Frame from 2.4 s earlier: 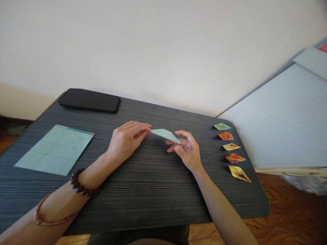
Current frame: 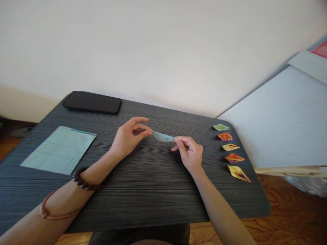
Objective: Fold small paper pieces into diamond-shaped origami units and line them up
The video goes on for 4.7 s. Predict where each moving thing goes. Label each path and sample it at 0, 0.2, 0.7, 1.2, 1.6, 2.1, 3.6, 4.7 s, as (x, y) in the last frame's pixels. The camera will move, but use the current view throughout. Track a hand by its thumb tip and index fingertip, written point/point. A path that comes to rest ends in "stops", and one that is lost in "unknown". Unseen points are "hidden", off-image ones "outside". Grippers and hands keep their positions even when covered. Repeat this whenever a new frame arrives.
folded light green origami paper: (163, 137) (161, 132) (158, 138) (160, 142) (160, 142) (162, 146) (159, 149) (157, 151)
left hand: (152, 132)/(148, 122) (153, 129)/(153, 128) (157, 134)/(158, 131) (160, 141)/(161, 135) (158, 139)/(160, 133) (158, 145)/(163, 136) (152, 145)/(159, 139) (155, 145)/(159, 142)
right hand: (177, 141)/(175, 139) (173, 143)/(172, 140) (162, 154)/(162, 145) (161, 150)/(163, 149) (165, 147)/(165, 148) (164, 147)/(166, 151) (167, 146)/(164, 143) (164, 149)/(161, 147)

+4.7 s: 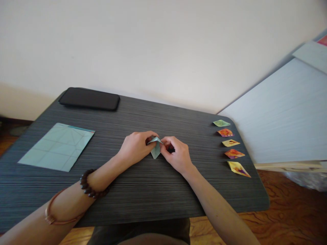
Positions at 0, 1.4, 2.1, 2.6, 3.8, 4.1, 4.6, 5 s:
folded light green origami paper: (156, 148) (155, 139) (155, 140) (157, 140) (158, 142) (157, 142) (158, 144) (161, 143)
left hand: (154, 142)/(158, 138) (157, 138)/(160, 130) (160, 143)/(159, 132) (161, 143)/(161, 137) (161, 144)/(162, 141) (161, 145)/(162, 142) (160, 137)/(162, 144) (161, 143)/(159, 134)
right hand: (163, 146)/(161, 143) (168, 143)/(158, 137) (165, 142)/(164, 133) (165, 140)/(164, 136) (166, 142)/(165, 138) (165, 142)/(166, 139) (164, 143)/(164, 140) (166, 140)/(166, 137)

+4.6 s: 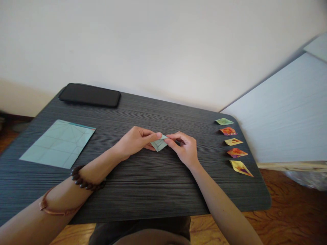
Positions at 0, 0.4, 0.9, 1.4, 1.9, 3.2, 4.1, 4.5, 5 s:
left hand: (162, 135)/(164, 142) (163, 141)/(161, 132) (162, 139)/(161, 138) (162, 137)/(161, 135) (163, 137)/(160, 135) (163, 137)/(163, 135) (162, 133)/(163, 136) (165, 142)/(164, 138) (160, 140)/(158, 129)
right hand: (166, 141)/(166, 138) (167, 139)/(168, 135) (166, 139)/(163, 139) (167, 138)/(164, 137) (167, 139)/(165, 139) (170, 136)/(170, 132) (167, 137)/(167, 139) stops

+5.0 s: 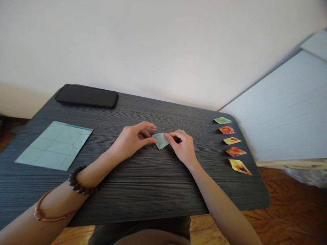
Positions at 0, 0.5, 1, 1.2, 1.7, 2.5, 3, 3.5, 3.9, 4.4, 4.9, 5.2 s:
left hand: (158, 141)/(156, 129) (155, 145)/(158, 144) (155, 144)/(157, 141) (155, 142)/(155, 142) (155, 138)/(152, 139) (154, 139)/(159, 136) (155, 139)/(160, 135) (157, 139)/(160, 134) (158, 139)/(159, 134) (153, 139)/(160, 135) (155, 152)/(161, 138) (156, 137)/(158, 135)
right hand: (166, 135)/(166, 140) (165, 147)/(162, 139) (167, 142)/(164, 141) (167, 140)/(166, 141) (166, 138)/(168, 142) (169, 139)/(165, 138) (168, 141)/(160, 140) (168, 141)/(162, 140) (172, 142)/(166, 143) (173, 143)/(168, 145) (165, 145)/(162, 140) (171, 138)/(168, 142)

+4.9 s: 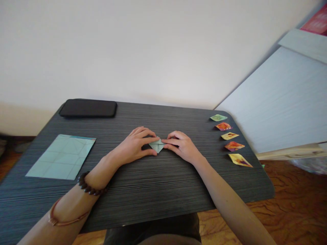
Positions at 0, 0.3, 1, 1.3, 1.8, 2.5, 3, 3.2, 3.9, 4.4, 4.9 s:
folded light green origami paper: (157, 145) (160, 140) (159, 145) (158, 146) (159, 148) (157, 151) (158, 152) (158, 152) (159, 151) (159, 152) (162, 143)
left hand: (156, 154)/(161, 141) (156, 140)/(157, 138) (157, 145)/(154, 143) (156, 145)/(153, 143) (155, 146)/(155, 145) (150, 148)/(155, 150) (159, 150)/(154, 149) (159, 151)/(156, 148) (159, 151)/(154, 149) (159, 151)/(154, 146) (159, 146)/(156, 144)
right hand: (165, 147)/(162, 143) (169, 139)/(167, 144) (160, 147)/(163, 144) (161, 147)/(165, 145) (165, 147)/(162, 145) (167, 151)/(161, 150) (166, 151)/(161, 150) (168, 151)/(163, 151) (169, 150)/(168, 154) (167, 150)/(167, 149) (165, 147)/(169, 150)

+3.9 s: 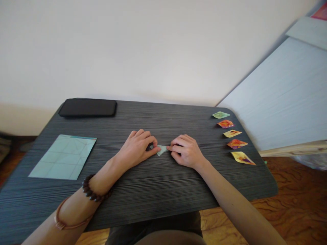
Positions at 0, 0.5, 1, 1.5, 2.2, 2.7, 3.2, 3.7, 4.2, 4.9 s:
folded light green origami paper: (160, 150) (160, 151) (164, 142) (162, 147) (163, 145) (164, 144) (162, 144) (163, 137) (162, 140) (161, 140)
left hand: (160, 149)/(155, 147) (160, 150)/(155, 144) (160, 144)/(157, 143) (161, 143)/(162, 145) (162, 144)/(163, 151) (161, 142)/(163, 148) (164, 148)/(162, 149) (159, 134)/(161, 136) (161, 139)/(164, 138) (159, 140)/(161, 132)
right hand: (171, 149)/(170, 152) (168, 148)/(168, 148) (167, 146)/(170, 148) (167, 143)/(170, 149) (169, 142)/(171, 151) (171, 140)/(172, 149) (169, 142)/(171, 152) (164, 144)/(168, 147) (163, 144)/(168, 149) (163, 143)/(166, 145)

